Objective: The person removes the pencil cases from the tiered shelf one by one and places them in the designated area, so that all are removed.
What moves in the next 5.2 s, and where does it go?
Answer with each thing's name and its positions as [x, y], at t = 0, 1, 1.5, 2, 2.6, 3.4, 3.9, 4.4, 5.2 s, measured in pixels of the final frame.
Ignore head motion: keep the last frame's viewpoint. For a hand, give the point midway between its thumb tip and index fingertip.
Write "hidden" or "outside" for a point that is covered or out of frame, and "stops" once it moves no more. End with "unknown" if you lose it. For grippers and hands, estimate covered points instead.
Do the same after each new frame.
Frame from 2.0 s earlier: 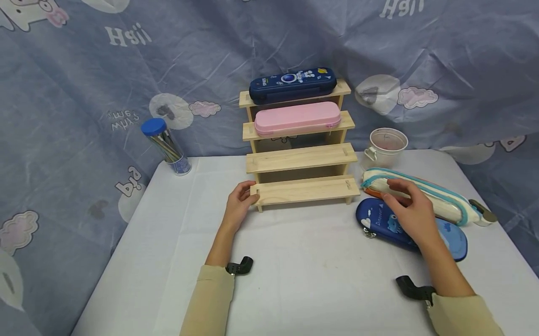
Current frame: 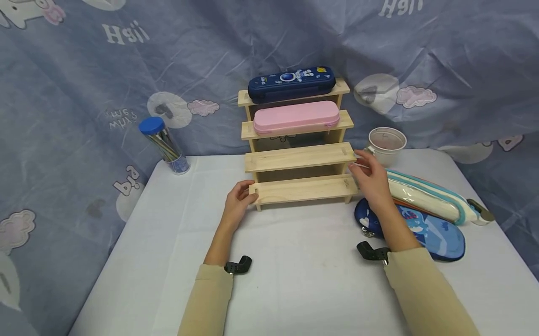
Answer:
left hand: [261, 188] [261, 188] [263, 188] [250, 180] [244, 151] [268, 124] [271, 125] [270, 125] [267, 129]
right hand: [359, 156] [348, 152] stops

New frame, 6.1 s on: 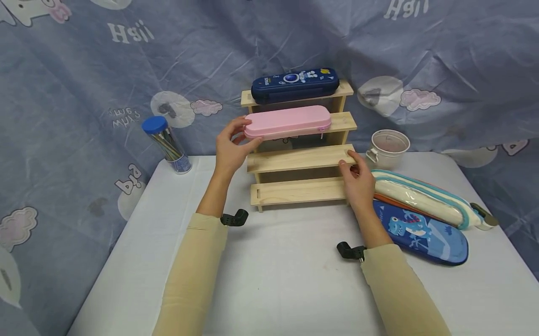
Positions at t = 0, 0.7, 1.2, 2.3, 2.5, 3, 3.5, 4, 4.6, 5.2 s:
pink pencil case: [287, 122] [281, 124] [278, 125] [254, 133] [248, 136] [238, 144] [222, 153] [212, 162] [205, 176] [210, 186]
left hand: [261, 130] [256, 133] [251, 134] [225, 146] [220, 149] [208, 158] [191, 168] [182, 177] [179, 191] [188, 202]

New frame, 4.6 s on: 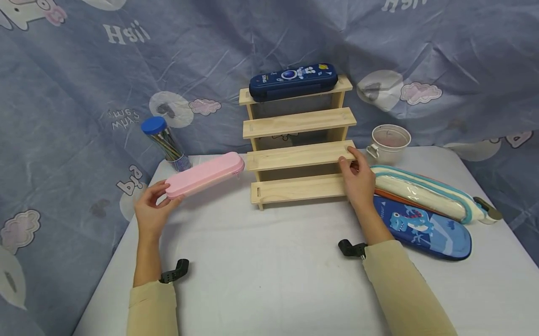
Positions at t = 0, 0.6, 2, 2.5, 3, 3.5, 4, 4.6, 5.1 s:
pink pencil case: [205, 175] [213, 185] [217, 192] stops
left hand: [179, 191] [189, 201] [185, 198] [178, 191] [180, 183] [188, 175] [197, 168] [213, 159] [217, 147]

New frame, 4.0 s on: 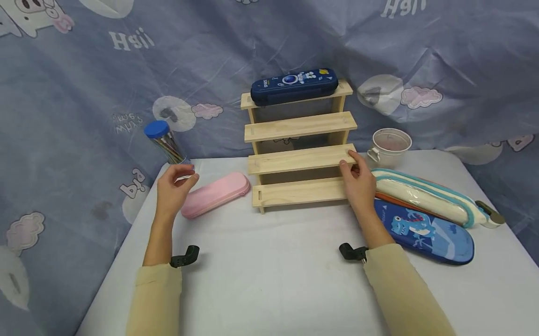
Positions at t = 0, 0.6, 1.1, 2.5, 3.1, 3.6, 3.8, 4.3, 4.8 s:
left hand: [199, 171] [214, 162] [219, 151] [238, 117] [242, 102] [251, 90] [255, 88] [264, 87] [269, 92]

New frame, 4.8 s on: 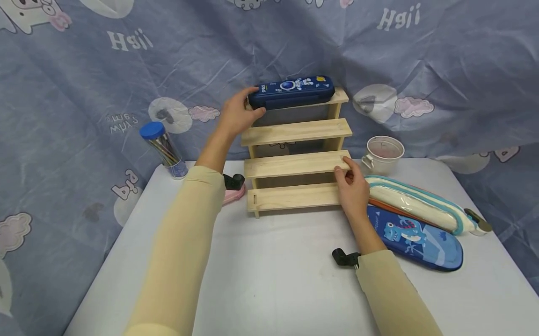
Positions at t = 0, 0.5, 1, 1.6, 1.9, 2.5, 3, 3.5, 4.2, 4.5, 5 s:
dark blue astronaut pencil case: [291, 92] [292, 93] [290, 96] [285, 98] [281, 98] [278, 105] [278, 109] [279, 122] [279, 132] [275, 140] [273, 146]
left hand: [267, 97] [268, 102] [266, 105] [264, 110] [259, 113] [255, 119] [253, 125] [253, 136] [252, 147] [249, 154] [247, 163]

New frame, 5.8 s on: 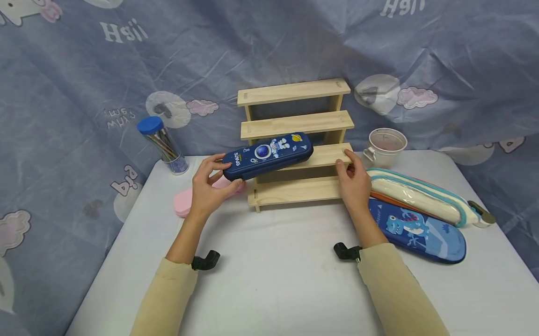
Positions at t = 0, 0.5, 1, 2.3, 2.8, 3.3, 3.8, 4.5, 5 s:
dark blue astronaut pencil case: [268, 157] [264, 165] [260, 174] [239, 183] [231, 186] [225, 192] [216, 197] [204, 204] [202, 208]
left hand: [240, 173] [236, 182] [232, 193] [210, 204] [202, 207] [196, 212] [189, 217] [177, 226] [177, 229]

